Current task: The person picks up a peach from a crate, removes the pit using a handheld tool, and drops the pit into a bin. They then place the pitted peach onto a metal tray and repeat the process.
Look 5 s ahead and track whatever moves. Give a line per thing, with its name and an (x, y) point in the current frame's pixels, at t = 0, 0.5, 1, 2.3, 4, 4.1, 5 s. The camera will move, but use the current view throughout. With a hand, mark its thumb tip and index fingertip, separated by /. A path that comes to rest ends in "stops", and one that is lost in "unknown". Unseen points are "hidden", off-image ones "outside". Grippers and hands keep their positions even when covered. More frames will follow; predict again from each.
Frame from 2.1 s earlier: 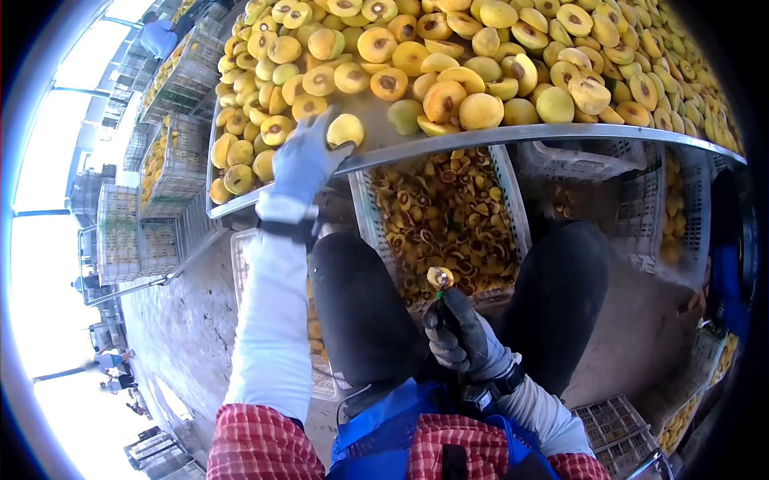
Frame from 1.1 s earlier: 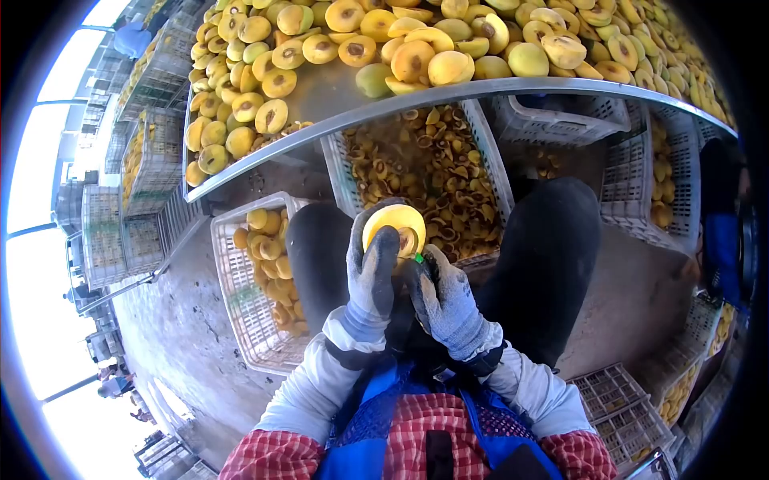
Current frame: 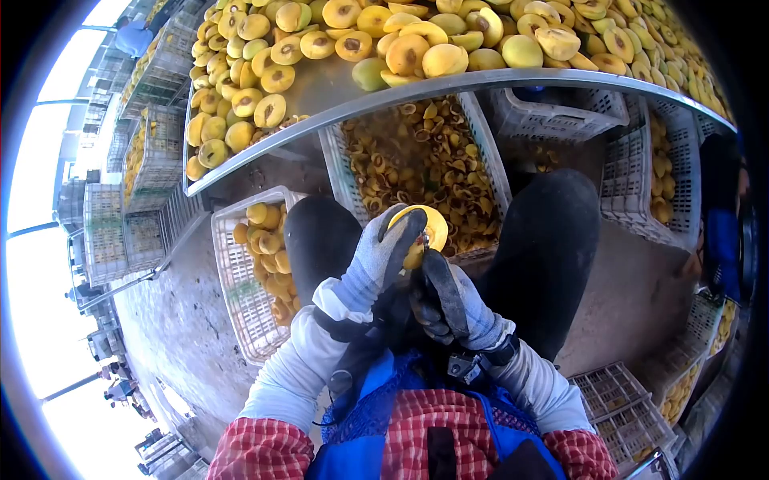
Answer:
pitting tool with green collar: (425, 254) (424, 272) (434, 252) (418, 223) (416, 270) (426, 249) (415, 215)
yellow peach half: (421, 232) (418, 226) (324, 235) hidden hidden hidden hidden
yellow peach half: (270, 110) (270, 110) (270, 110) (383, 204) (393, 245) (292, 252) hidden
left hand: (417, 219)/(422, 214) (433, 229)/(427, 193) (330, 231)/(315, 208) (377, 197)/(387, 191) (366, 225)/(391, 220) (310, 244)/(292, 229) (262, 124)/(252, 123)
right hand: (437, 248)/(419, 292) (435, 252)/(418, 295) (450, 243)/(434, 289) (413, 238)/(419, 223) (431, 257)/(404, 298) (441, 242)/(414, 268) (407, 233)/(405, 226)

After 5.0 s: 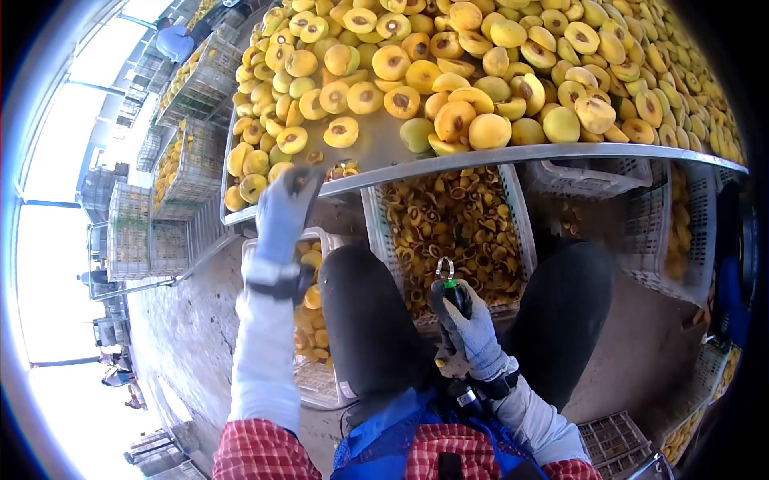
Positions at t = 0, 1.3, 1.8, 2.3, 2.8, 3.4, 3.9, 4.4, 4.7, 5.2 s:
pitting tool with green collar: (451, 284) (444, 319) (444, 334) (450, 322) (453, 278) (462, 281) (451, 323) (462, 325) (449, 305) (457, 271)
yellow peach half: (341, 132) (427, 297) (445, 305) (292, 287) hidden hidden hidden hidden hidden hidden
yellow peach half: (292, 139) (292, 139) (292, 139) (292, 139) (311, 138) (406, 186) (448, 297) (368, 301) hidden hidden
left hand: (313, 179)/(302, 174) (420, 293)/(419, 272) (440, 292)/(457, 285) (297, 277)/(286, 268) (317, 136)/(301, 123) (410, 189)/(406, 159) (430, 285)/(441, 265) (358, 292)/(365, 276) (311, 187)/(298, 173) (529, 92)/(535, 63)
right hand: (442, 300)/(440, 292) (438, 336)/(447, 321) (450, 342)/(425, 355) (464, 314)/(444, 347) (463, 275)/(443, 300) (463, 283)/(446, 295) (440, 341)/(447, 330) (475, 316)/(456, 348) (463, 299)/(438, 328) (465, 273)/(447, 288)

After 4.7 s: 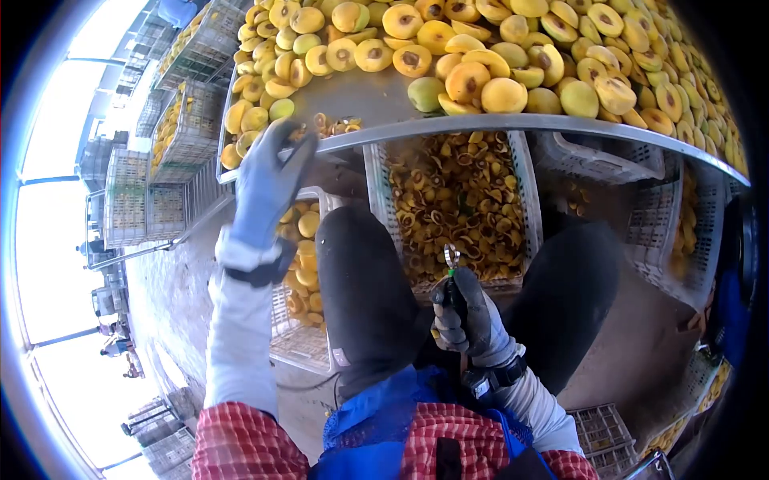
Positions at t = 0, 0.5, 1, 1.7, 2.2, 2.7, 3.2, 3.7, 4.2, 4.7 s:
pitting tool with green collar: (452, 274) (461, 238) (475, 253) (473, 283) (492, 279) (463, 309) (461, 321) (439, 302) (451, 263) (465, 241)
yellow peach half: hidden hidden hidden (456, 263) (447, 279) (449, 289) (472, 291) (301, 251) hidden hidden
yellow peach half: hidden hidden hidden (359, 129) (359, 129) (359, 129) (359, 129) (359, 129) (373, 114) (451, 212)
left hand: (309, 139)/(297, 124) (548, 63)/(556, 35) (389, 123)/(411, 85) (438, 249)/(453, 218) (425, 262)/(450, 243) (437, 273)/(447, 251) (456, 269)/(476, 267) (280, 245)/(292, 235) (385, 120)/(366, 105) (435, 197)/(440, 199)
right hand: (467, 268)/(439, 297) (470, 241)/(449, 256) (481, 254)/(456, 275) (468, 295)/(477, 282) (467, 290)/(473, 282) (455, 322)/(462, 308) (479, 308)/(448, 348) (452, 295)/(438, 328) (463, 260)/(439, 290) (459, 257)/(465, 237)

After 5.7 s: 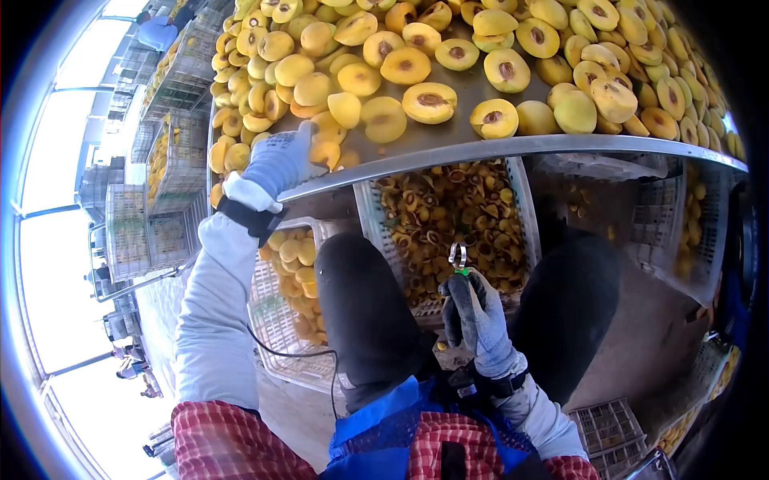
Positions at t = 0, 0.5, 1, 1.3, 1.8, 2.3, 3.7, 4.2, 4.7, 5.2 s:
pitting tool with green collar: (461, 272) (486, 269) (441, 331) (440, 349) (436, 356) (421, 368) (451, 304) (452, 330) (446, 346) (431, 367)
orange-yellow peach half: (396, 234) (438, 270) (425, 326) (431, 347) (437, 360) (425, 347) hidden hidden hidden hidden
yellow peach half: (345, 109) (345, 109) (345, 109) (345, 109) (345, 109) (345, 109) (439, 276) (430, 314) (434, 327) (446, 329)
left hand: (324, 168)/(307, 133) (432, 285)/(424, 255) (399, 305)/(415, 281) (416, 316)/(429, 296) (429, 330)/(443, 312) (424, 319)/(431, 316) (424, 259)/(432, 256) (400, 308)/(428, 279) (418, 307)/(439, 300) (433, 317)/(452, 309)
right hand: (458, 280)/(450, 291) (456, 281)/(458, 263) (431, 348)/(446, 333) (432, 365)/(436, 352) (431, 370)/(413, 379) (435, 353)/(416, 395) (445, 320)/(455, 307) (441, 343)/(438, 330) (443, 356)/(429, 352) (451, 360)/(424, 394)

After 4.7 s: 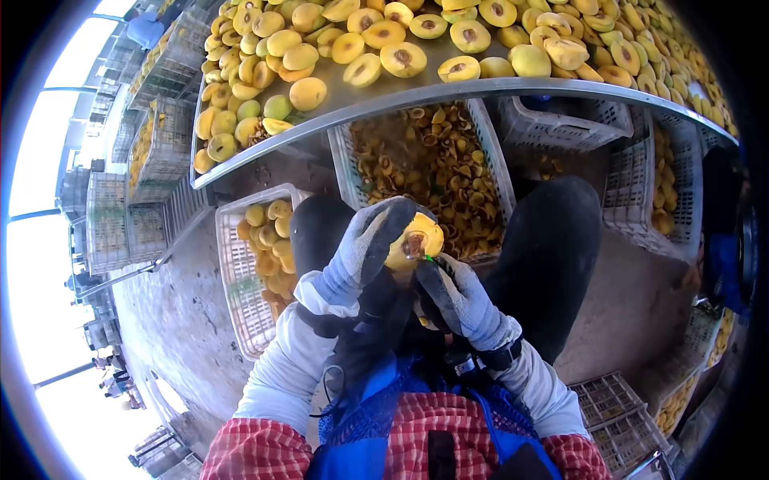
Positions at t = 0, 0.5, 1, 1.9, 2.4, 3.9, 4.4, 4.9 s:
pitting tool with green collar: (429, 259) (415, 272) (410, 255) (438, 193) (450, 209) (424, 252) (429, 211) (425, 205)
yellow peach half: (308, 94) (308, 94) (308, 94) (393, 177) (396, 215) (288, 235) hidden hidden
greenish peach half: (278, 107) (278, 107) (278, 107) (278, 107) (278, 107) (278, 107) (282, 98) (397, 182)
left hand: (397, 209)/(417, 211) (412, 217)/(431, 220) (271, 210)/(242, 193) (368, 175)/(389, 146) (385, 203)/(396, 188) (292, 238)/(273, 221) (290, 110)/(271, 98) (375, 173)/(398, 164)
right hand: (427, 267)/(411, 272) (435, 263)/(411, 305) (427, 244)/(408, 286) (430, 203)/(422, 215) (435, 224)/(438, 216) (443, 242)/(414, 280) (439, 209)/(419, 238) (419, 221)/(424, 208)

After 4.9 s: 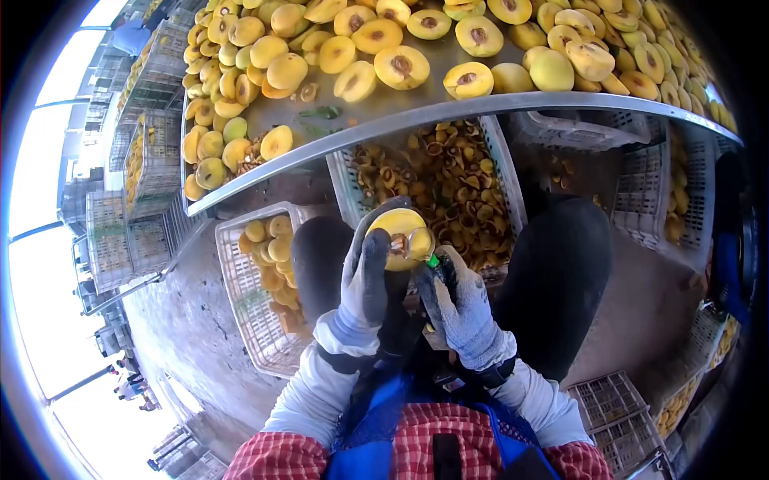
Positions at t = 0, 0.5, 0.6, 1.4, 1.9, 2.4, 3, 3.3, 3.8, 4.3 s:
pitting tool with green collar: (433, 262) (427, 303) (431, 308) (433, 316) (427, 310) (427, 334) (426, 320) (424, 289) (434, 249) (426, 279)
greenish peach half: (400, 239) (408, 282) (412, 288) (416, 299) (419, 294) (420, 289) (254, 284) hidden hidden hidden
yellow peach half: (286, 71) (286, 71) (286, 71) (286, 71) (286, 71) (286, 71) (286, 71) (286, 71) (313, 115) (393, 252)
left hand: (375, 236)/(402, 212) (394, 279)/(400, 253) (399, 283)/(407, 259) (403, 287)/(414, 273) (417, 274)/(428, 269) (430, 288)/(434, 263) (259, 276)/(243, 268) (286, 89)/(270, 58) (326, 115)/(318, 89) (390, 245)/(394, 220)
right hand: (426, 281)/(431, 263) (422, 319)/(427, 293) (426, 324)/(424, 299) (429, 331)/(420, 311) (428, 318)/(413, 326) (439, 310)/(424, 355) (443, 310)/(425, 352) (437, 282)/(417, 320) (446, 250)/(422, 283) (421, 294)/(419, 275)

